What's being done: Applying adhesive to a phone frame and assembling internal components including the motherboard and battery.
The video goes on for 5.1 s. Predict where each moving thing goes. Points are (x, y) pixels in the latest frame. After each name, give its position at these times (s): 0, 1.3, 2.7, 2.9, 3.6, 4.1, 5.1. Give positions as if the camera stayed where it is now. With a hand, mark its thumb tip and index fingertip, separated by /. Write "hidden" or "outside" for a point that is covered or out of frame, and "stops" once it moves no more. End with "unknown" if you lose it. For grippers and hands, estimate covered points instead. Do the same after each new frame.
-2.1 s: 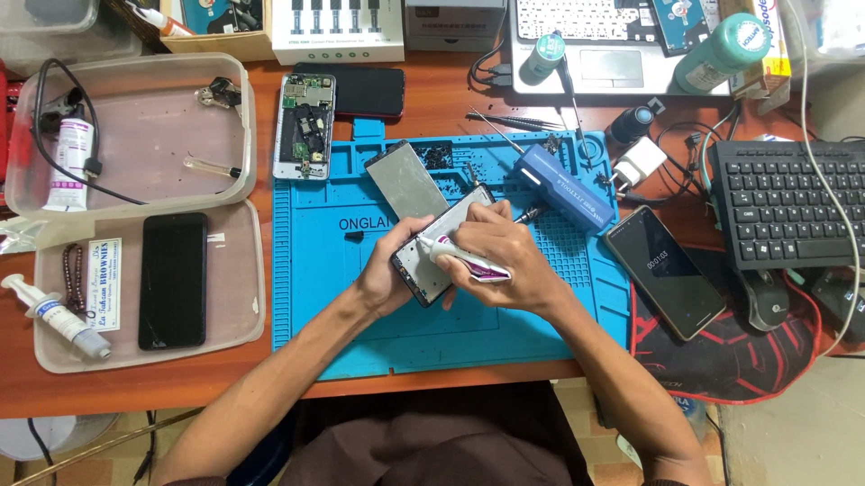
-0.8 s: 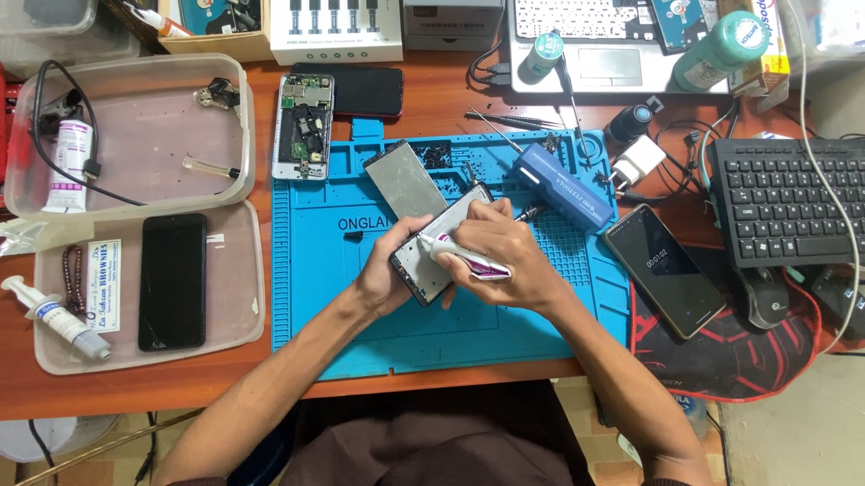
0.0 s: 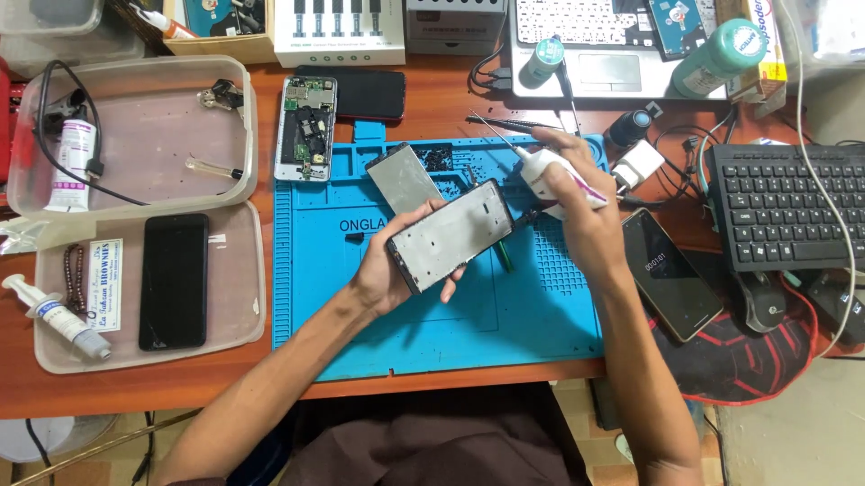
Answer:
silver phone frame with black rim: (450, 238) (453, 274) (440, 267) (435, 267) (444, 277) stops
white and purple glue tube: (561, 178) (529, 192) (525, 201) (514, 214) (500, 239) stops
left hand: (426, 208)/(458, 210) (396, 193)/(459, 211) (419, 212)/(473, 226) (412, 208)/(467, 225) (435, 225)/(477, 231) (443, 234)/(473, 229) (441, 233)/(456, 218)
right hand: (548, 169)/(526, 175) (517, 174)/(496, 190) (496, 202)/(508, 204) (487, 204)/(499, 223) (472, 225)/(493, 251) stops

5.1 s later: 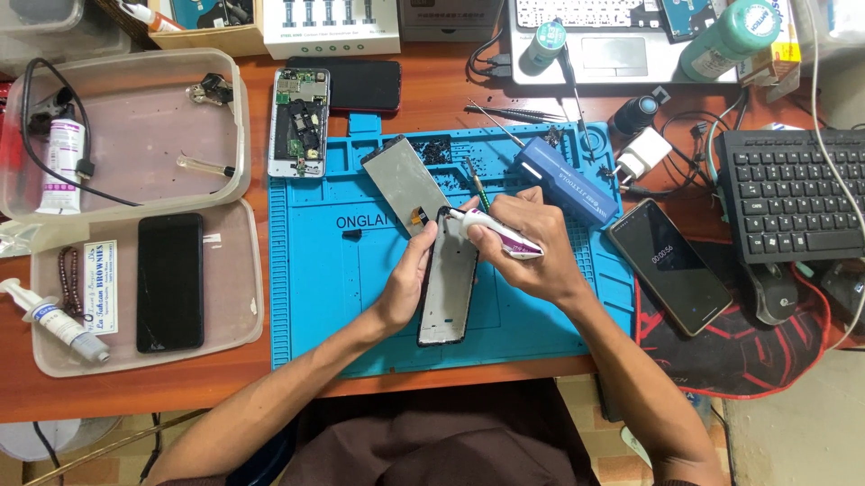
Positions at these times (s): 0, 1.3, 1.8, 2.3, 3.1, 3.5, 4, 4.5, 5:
left hand: (440, 229)/(456, 213) (431, 224)/(464, 193) stops

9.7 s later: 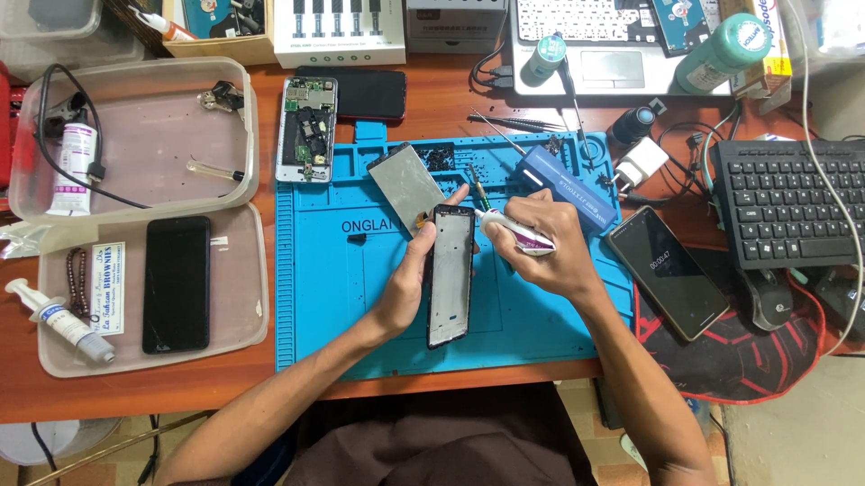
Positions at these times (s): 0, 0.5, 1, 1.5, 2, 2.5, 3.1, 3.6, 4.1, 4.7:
silver phone frame with black rim: (450, 277) (451, 277) (452, 276) (452, 276) (433, 265) (447, 266) (459, 289) (455, 294) stops
white and purple glue tube: (515, 232) (514, 232) (514, 233) (516, 233) (600, 165) (576, 146) (520, 180) (482, 208) (350, 167) (308, 162)
left hand: (427, 228)/(461, 188) (426, 229)/(457, 184) (432, 235)/(457, 185) (430, 235)/(457, 184) (404, 208)/(453, 181) (414, 215)/(457, 197) (455, 238)/(464, 230) (454, 230)/(460, 191) (373, 181)/(367, 153) (327, 166)/(325, 142)
right hand: (493, 219)/(516, 247) (491, 220)/(515, 250) (489, 222)/(515, 252) (491, 220)/(519, 251) (644, 160)/(587, 155) (575, 156)/(564, 130) (523, 181)/(513, 160) (474, 220)/(477, 192) (422, 200)/(412, 193) (360, 238)/(352, 235)

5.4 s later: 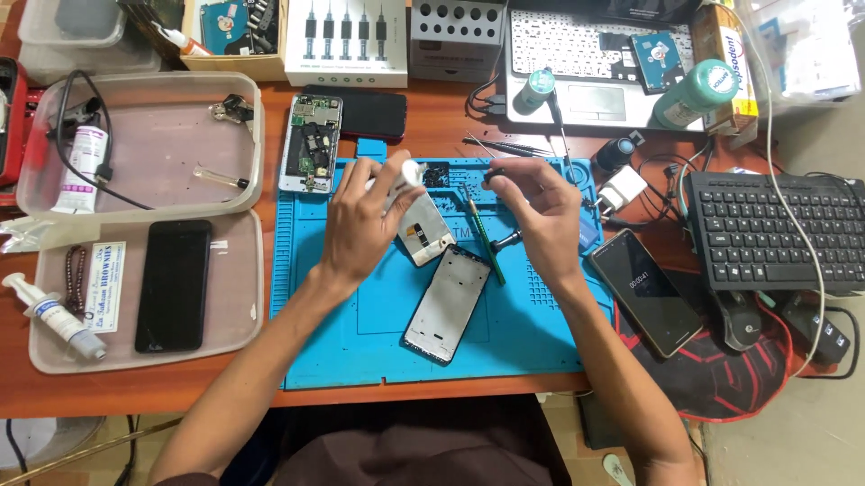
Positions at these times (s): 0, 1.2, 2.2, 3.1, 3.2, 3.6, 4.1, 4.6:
white and purple glue tube: (397, 182) (404, 214) (407, 217) (413, 216) (419, 220) (419, 217) (380, 192) (300, 235)
phone display panel with silver back: (419, 223) (419, 223) (419, 223) (419, 223) (419, 223) (419, 223) (419, 223) (396, 212)
small black glue cap: (491, 175) (475, 205) (465, 208) (452, 215) (458, 218) (457, 214) (419, 178) (331, 211)
left hand: (421, 188)/(408, 159) (433, 226)/(427, 185) (436, 230)/(430, 188) (434, 227)/(433, 192) (438, 231)/(445, 198) (434, 227)/(445, 196) (404, 200)/(397, 168) (321, 247)/(306, 211)
right hand: (488, 181)/(486, 162) (484, 206)/(484, 194) (472, 211)/(476, 201) (452, 209)/(449, 211) (456, 204)/(466, 244) (461, 207)/(461, 228) (453, 183)/(436, 205) (411, 208)/(412, 178)

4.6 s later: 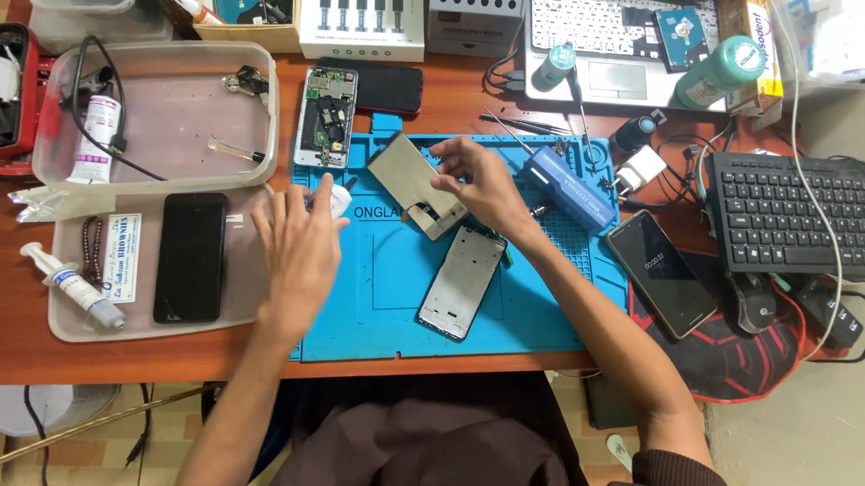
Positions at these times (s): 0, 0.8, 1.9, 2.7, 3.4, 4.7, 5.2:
silver phone frame with black rim: (462, 282) (480, 277) (423, 130) (424, 150) (438, 162) (442, 162) (446, 168)
phone display panel with silver back: (418, 186) (576, 107) (609, 100) (521, 125) (489, 138) (471, 140) (457, 152)
left hand: (341, 220)/(327, 183) (489, 294)/(470, 234) (397, 128)/(416, 86) (427, 181)/(427, 99) (445, 193)/(441, 118) (453, 197)/(445, 132) (464, 204)/(448, 127)
right hand: (431, 183)/(433, 153) (596, 124)/(576, 104) (585, 155)/(614, 93) (504, 205)/(544, 118) (486, 209)/(518, 120) (471, 210)/(507, 134) (467, 212)/(476, 144)

